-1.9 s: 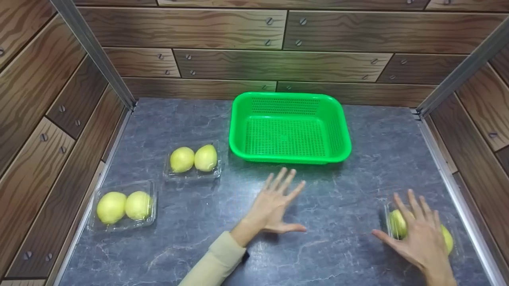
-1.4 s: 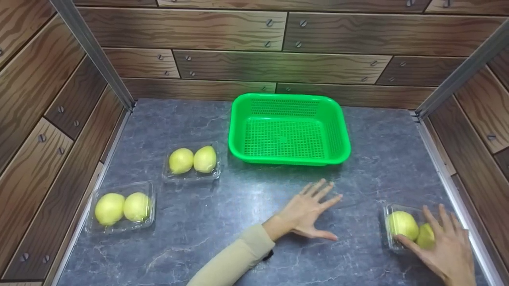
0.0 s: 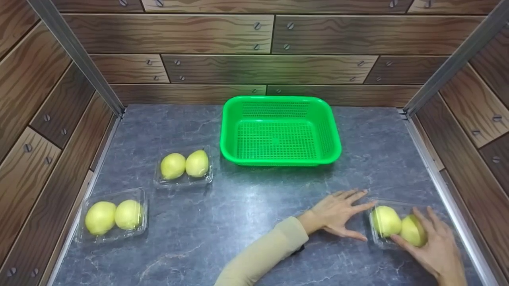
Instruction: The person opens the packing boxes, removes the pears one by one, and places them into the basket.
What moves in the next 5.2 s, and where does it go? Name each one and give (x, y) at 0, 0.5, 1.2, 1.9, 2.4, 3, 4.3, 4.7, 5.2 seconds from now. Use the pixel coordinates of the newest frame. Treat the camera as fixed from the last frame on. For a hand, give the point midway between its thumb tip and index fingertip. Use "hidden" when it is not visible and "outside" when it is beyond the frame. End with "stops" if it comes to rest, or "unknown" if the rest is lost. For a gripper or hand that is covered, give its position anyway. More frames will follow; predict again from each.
clear plastic clamshell box: (400, 226) (387, 223) (372, 220) (353, 215) (341, 211) (326, 211) (293, 212) (284, 211) (284, 211)
yellow pear: (413, 230) (399, 225) (385, 223) (366, 218) (354, 215) (340, 214) (305, 214) (297, 213) (297, 214)
yellow pear: (385, 221) (372, 218) (358, 215) (339, 209) (327, 207) (312, 206) (278, 206) (270, 206) (270, 206)
left hand: (375, 222) (370, 222) (358, 221) (340, 216) (328, 214) (313, 213) (279, 215) (271, 214) (279, 221)
right hand: (407, 223) (392, 220) (379, 217) (363, 218) (351, 216) (339, 215) (309, 218) (302, 219) (306, 213)

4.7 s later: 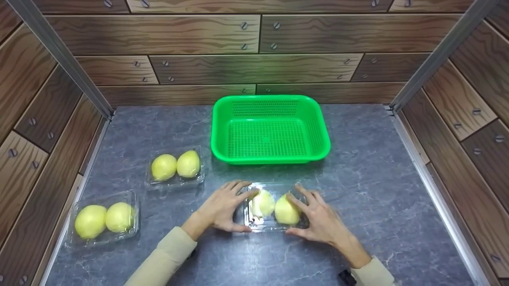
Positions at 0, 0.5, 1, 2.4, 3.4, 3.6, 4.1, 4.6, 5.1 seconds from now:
clear plastic clamshell box: (274, 207) (275, 207) (275, 208) (267, 206) (263, 206) stops
yellow pear: (288, 209) (287, 210) (287, 209) (277, 213) (268, 218) stops
yellow pear: (262, 203) (262, 203) (263, 202) (257, 197) stops
left hand: (263, 211) (270, 217) (275, 221) (258, 209) (251, 202) (248, 202) (237, 206) (242, 216) (248, 216)
right hand: (293, 215) (297, 210) (296, 209) (293, 216) (289, 223) (290, 224) (290, 227) stops

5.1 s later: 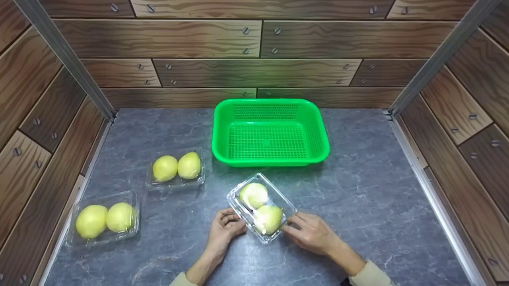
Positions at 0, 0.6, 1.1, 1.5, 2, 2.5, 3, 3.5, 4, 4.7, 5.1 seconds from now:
right hand: (289, 229) (289, 230) (288, 231) (286, 233) (283, 235) (283, 235) (284, 237) (285, 236) (291, 222) (302, 214) (308, 210)

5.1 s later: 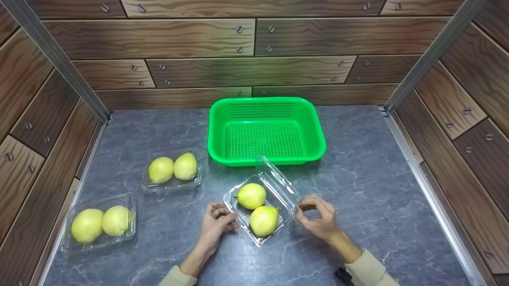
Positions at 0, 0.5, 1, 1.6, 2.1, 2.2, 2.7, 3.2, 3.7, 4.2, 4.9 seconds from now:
clear plastic clamshell box: (262, 206) (262, 206) (262, 206) (262, 206) (262, 208) (263, 209) (263, 209) (263, 209) (263, 209) (263, 211) (264, 218)
yellow pear: (264, 221) (264, 221) (264, 221) (266, 223) (269, 224) (270, 224) (271, 225) (271, 224) (271, 225) (272, 226) (277, 232)
yellow pear: (251, 196) (251, 196) (251, 196) (248, 200) (249, 204) (249, 205) (248, 207) (248, 207) (248, 208) (248, 211) (250, 224)
left hand: (239, 211) (233, 195) (239, 192) (240, 201) (241, 208) (241, 209) (240, 207) (242, 198) (245, 199) (244, 204) (245, 220)
right hand: (306, 208) (308, 206) (310, 203) (311, 196) (310, 191) (310, 190) (310, 187) (310, 185) (309, 183) (306, 181) (300, 181)

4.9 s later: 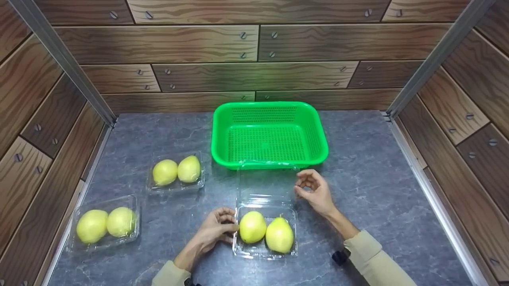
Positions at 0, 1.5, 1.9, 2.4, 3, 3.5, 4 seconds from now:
yellow pear: (279, 235) (287, 243) (287, 241) stops
yellow pear: (252, 227) (259, 238) (259, 236) (259, 233) stops
left hand: (247, 224) (252, 235) (252, 233) (253, 230) stops
right hand: (302, 184) (300, 190) (300, 189) (300, 189) (305, 186) (301, 198) (293, 219)

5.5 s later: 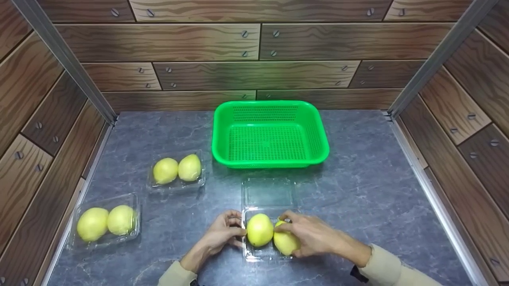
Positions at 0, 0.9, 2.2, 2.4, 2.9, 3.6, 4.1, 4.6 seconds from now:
yellow pear: (286, 238) (286, 237) (295, 196) (297, 186) (301, 158) (301, 142) (297, 144) (297, 147)
right hand: (291, 243) (291, 239) (299, 201) (301, 191) (306, 164) (304, 146) (302, 148) (300, 150)

